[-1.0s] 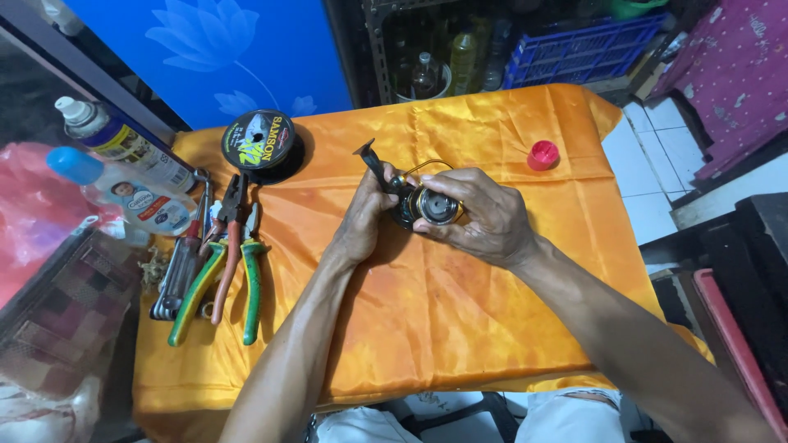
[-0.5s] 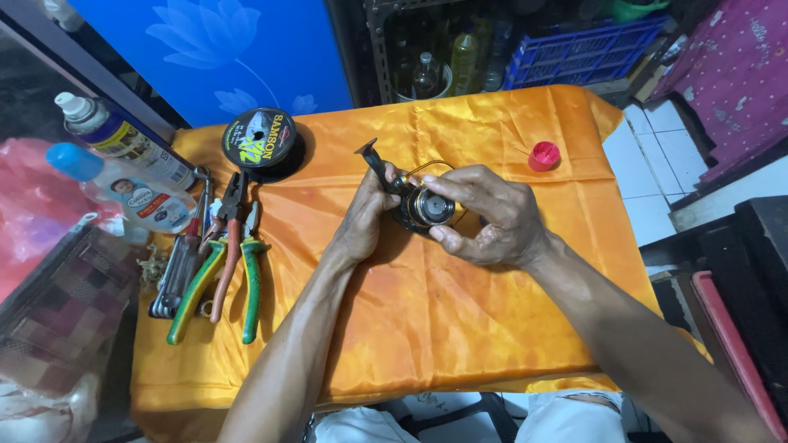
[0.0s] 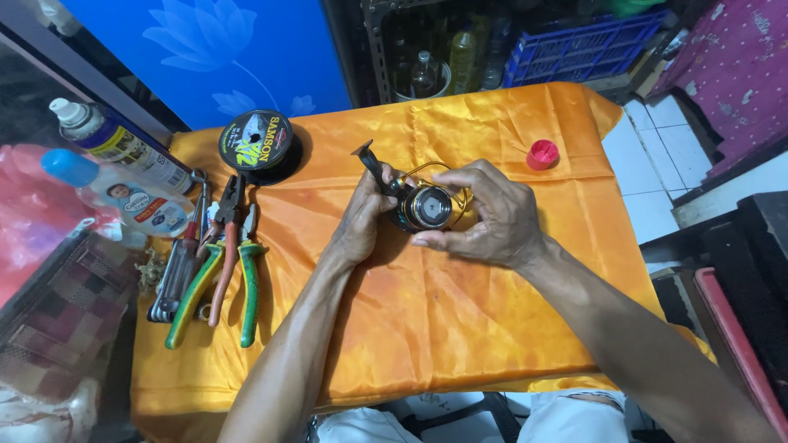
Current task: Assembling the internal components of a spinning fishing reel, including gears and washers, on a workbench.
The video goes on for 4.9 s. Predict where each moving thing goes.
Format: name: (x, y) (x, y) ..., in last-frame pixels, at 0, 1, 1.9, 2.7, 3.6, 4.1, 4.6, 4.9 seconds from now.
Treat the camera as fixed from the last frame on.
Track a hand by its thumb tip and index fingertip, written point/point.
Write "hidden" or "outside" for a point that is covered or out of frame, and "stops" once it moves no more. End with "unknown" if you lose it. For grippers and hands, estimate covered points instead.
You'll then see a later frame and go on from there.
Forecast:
black and gold spinning fishing reel: (416, 203) (417, 204) (418, 211) (417, 208) (412, 207) (397, 206) (368, 195) (380, 194)
small black drag knob: hidden hidden hidden hidden hidden (493, 224) (491, 219) (489, 188)
left hand: (399, 204)/(396, 181) (400, 204)/(397, 180) (396, 207)/(392, 185) (395, 196)/(387, 181) (391, 192)/(384, 180) (388, 189)/(384, 179) (361, 178)/(361, 172) (371, 173)/(368, 172)
right hand: (413, 234)/(428, 176) (412, 229)/(436, 187) (425, 238)/(419, 195) (416, 236)/(427, 189) (420, 232)/(421, 195) (467, 159)/(467, 146) (492, 234)/(489, 215) (487, 206)/(488, 186)

